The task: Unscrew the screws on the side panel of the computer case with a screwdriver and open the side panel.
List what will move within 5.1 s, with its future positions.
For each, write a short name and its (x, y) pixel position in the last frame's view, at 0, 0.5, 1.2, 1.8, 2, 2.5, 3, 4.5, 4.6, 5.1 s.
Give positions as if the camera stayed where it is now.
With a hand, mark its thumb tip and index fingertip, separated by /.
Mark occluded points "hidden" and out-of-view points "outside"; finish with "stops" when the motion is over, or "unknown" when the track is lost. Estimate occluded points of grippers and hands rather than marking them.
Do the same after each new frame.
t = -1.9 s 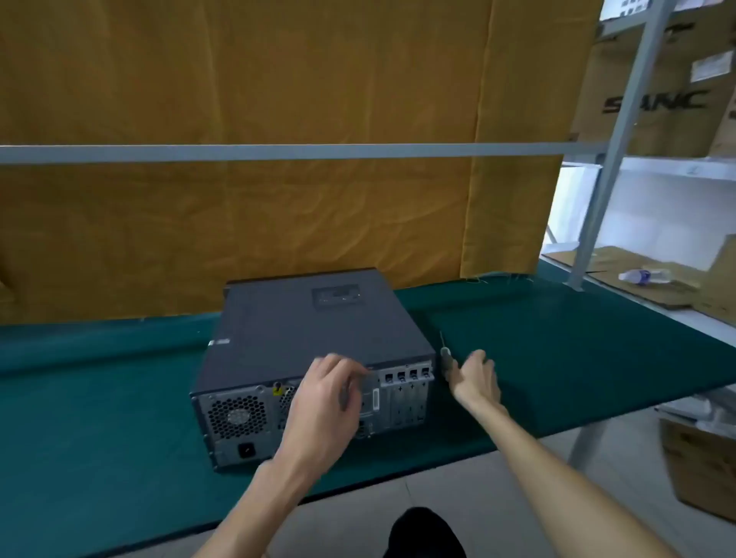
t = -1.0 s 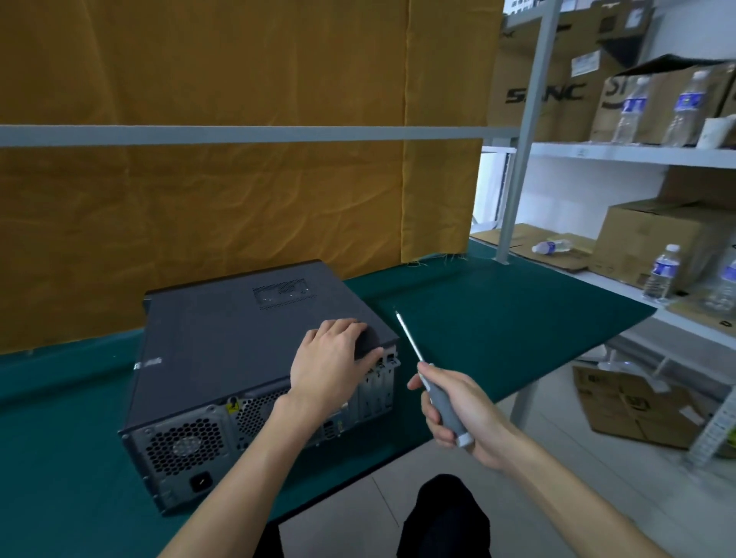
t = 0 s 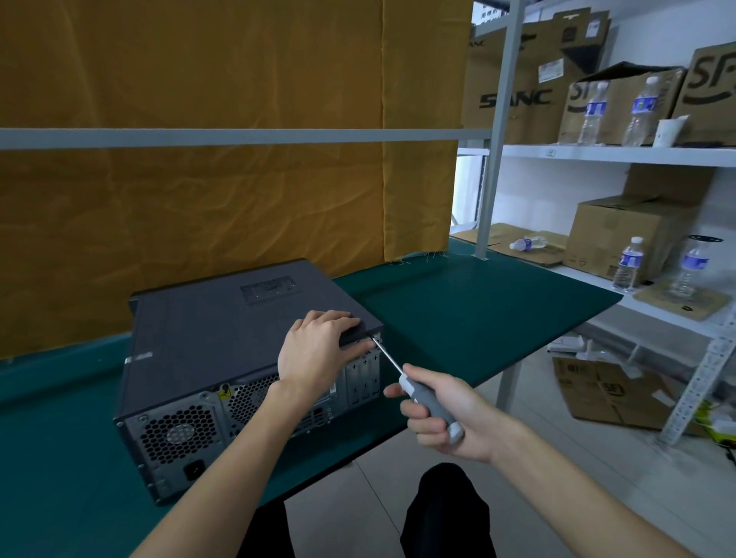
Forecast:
grey-handled screwdriver: (414, 388) (415, 392) (409, 383) (415, 386) (415, 389) (415, 389) (421, 396) (412, 385) (398, 370) (416, 351)
left hand: (372, 340)/(355, 318) (370, 339)/(354, 320) (370, 339)/(355, 318) (369, 336)/(354, 319) (371, 339)/(353, 320) (370, 340)/(354, 321) (389, 344)/(395, 359) (387, 339)/(400, 346) (382, 336)/(395, 341) (356, 332)/(345, 306)
right hand: (401, 370)/(388, 400) (403, 372)/(387, 401) (397, 381)/(400, 402) (399, 366)/(397, 397) (398, 369)/(397, 401) (399, 371)/(397, 403) (405, 374)/(403, 409) (390, 358)/(394, 388) (395, 366)/(405, 386) (418, 359)/(419, 360)

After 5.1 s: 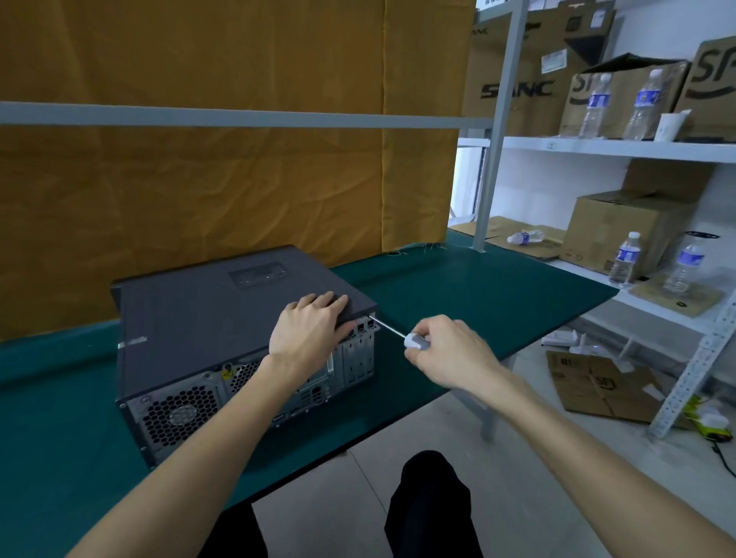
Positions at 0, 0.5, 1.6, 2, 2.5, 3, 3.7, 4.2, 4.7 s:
grey-handled screwdriver: (414, 341) (408, 332) (414, 320) (418, 323) stops
left hand: (353, 320)/(342, 294) (348, 309)/(339, 295) (361, 300)/(365, 299) stops
right hand: (416, 348)/(417, 350) (405, 340)/(422, 335) (412, 323)/(428, 314) (417, 332)/(432, 317) (417, 321)/(434, 323) (425, 323)/(431, 318) (412, 320)/(430, 317) (423, 324)/(428, 323) (429, 327)/(427, 317)

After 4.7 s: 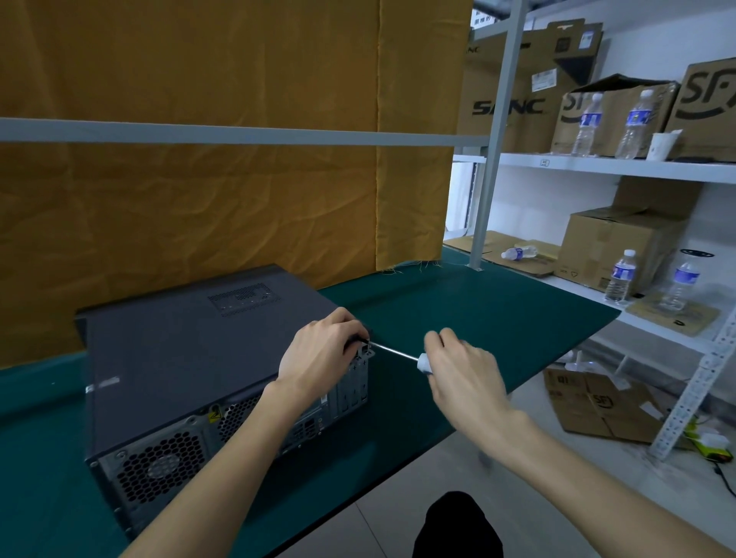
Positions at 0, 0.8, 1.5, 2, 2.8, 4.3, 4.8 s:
grey-handled screwdriver: (424, 362) (414, 350) (384, 337) (385, 326) (360, 318) (345, 310) (358, 273)
left hand: (359, 335)/(367, 333) (366, 331)/(372, 335) (338, 347)/(346, 324) (341, 347)/(352, 326) (310, 297)/(319, 293) (309, 299)/(319, 294) (303, 320)/(313, 310)
right hand: (435, 366)/(433, 356) (396, 352)/(401, 357) (357, 338)/(355, 352) (355, 339)/(363, 342) (360, 326)/(361, 329) (344, 317)/(346, 320) (344, 268)/(341, 276)

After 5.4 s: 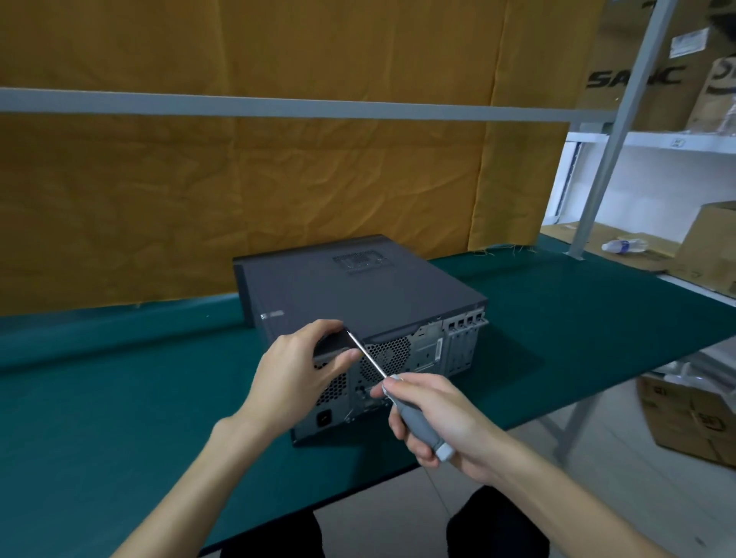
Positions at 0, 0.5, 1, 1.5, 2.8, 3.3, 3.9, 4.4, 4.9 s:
grey-handled screwdriver: (397, 395) (406, 417) (407, 418) (407, 414) (403, 408) (407, 408) stops
left hand: (357, 351)/(345, 326) (374, 369)/(349, 335) (374, 367)/(348, 334) (373, 365)/(347, 332) (378, 357)/(392, 363) (376, 360)/(396, 356) (378, 351)/(382, 356) (370, 345)/(374, 356) (369, 346)/(375, 354)
right hand: (383, 382)/(372, 395) (391, 403)/(381, 420) (391, 402)/(379, 420) (393, 396)/(375, 420) (383, 416)/(389, 420) (393, 394)/(379, 417) (397, 423)/(401, 404) (399, 404)/(406, 427) (414, 422)/(435, 430)

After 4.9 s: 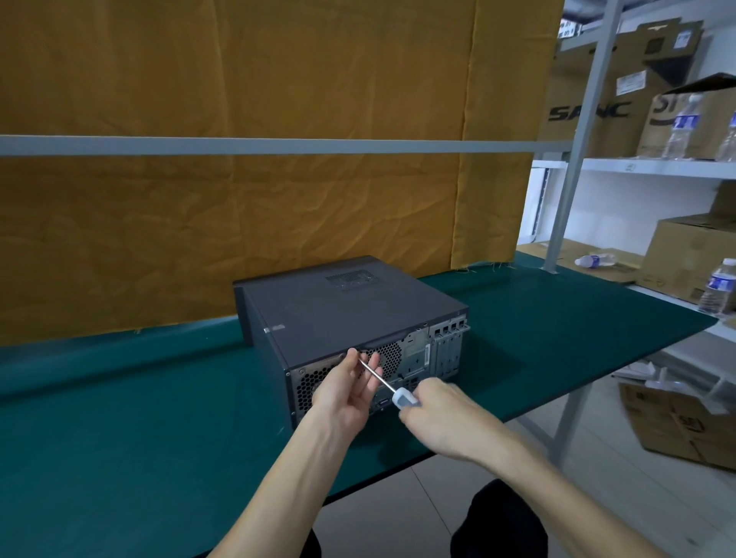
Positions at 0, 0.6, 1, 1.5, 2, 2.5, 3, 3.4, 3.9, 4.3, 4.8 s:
grey-handled screwdriver: (403, 397) (405, 395) (397, 393) (411, 403) (438, 336) (464, 280) (462, 279) (438, 281) (450, 289) stops
small black screw: (357, 354) (358, 355) (356, 356) (360, 357) (396, 339) (430, 306) hidden hidden hidden hidden hidden
left hand: (364, 351)/(369, 358) (363, 344)/(369, 348) (362, 347)/(368, 352) (364, 351)/(370, 353) (392, 348)/(398, 333) (430, 312)/(434, 303) (411, 275)/(416, 274) (411, 276)/(417, 271) (410, 278)/(416, 272) (404, 283)/(405, 274) (388, 331)/(361, 300)
right hand: (406, 412)/(424, 417) (412, 400)/(412, 379) (411, 405)/(409, 394) (402, 404)/(414, 391) (401, 338)/(403, 347) (434, 307)/(436, 310) (453, 303)/(455, 305) (435, 305)/(435, 309) (451, 312)/(451, 310) (430, 281)/(428, 279) (397, 338)/(382, 299)

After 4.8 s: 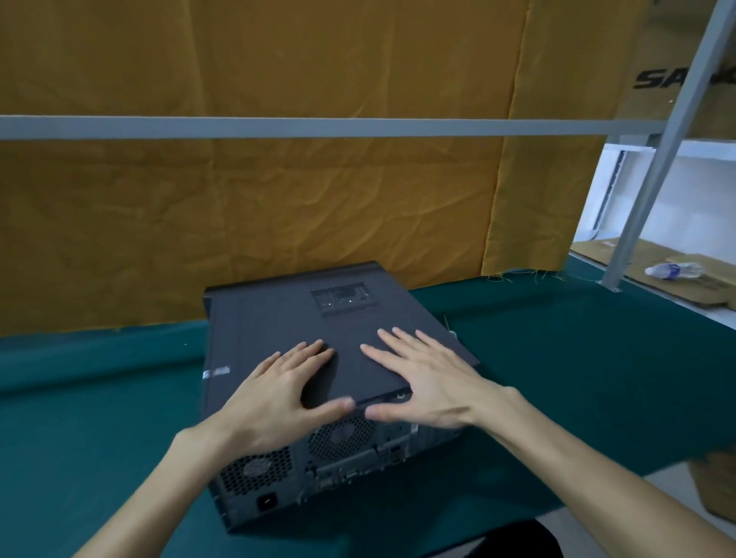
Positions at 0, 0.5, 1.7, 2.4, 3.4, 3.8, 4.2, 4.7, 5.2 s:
dark grey case side panel: (328, 335) (334, 340) (328, 350) (330, 352) (331, 350) (329, 345) (322, 350) (337, 259) (418, 205)
left hand: (352, 401)/(334, 340) (332, 446)/(331, 352) (345, 441)/(339, 366) (336, 439)/(317, 392) (338, 434)/(317, 388) (336, 427)/(314, 384) (333, 422)/(307, 382) (275, 285)/(279, 284) (346, 212)/(358, 227)
right hand: (367, 407)/(363, 339) (354, 435)/(365, 351) (357, 429)/(367, 359) (354, 442)/(367, 361) (356, 443)/(366, 364) (354, 429)/(361, 359) (350, 451)/(360, 355) (362, 364)/(384, 369) (463, 302)/(466, 302)

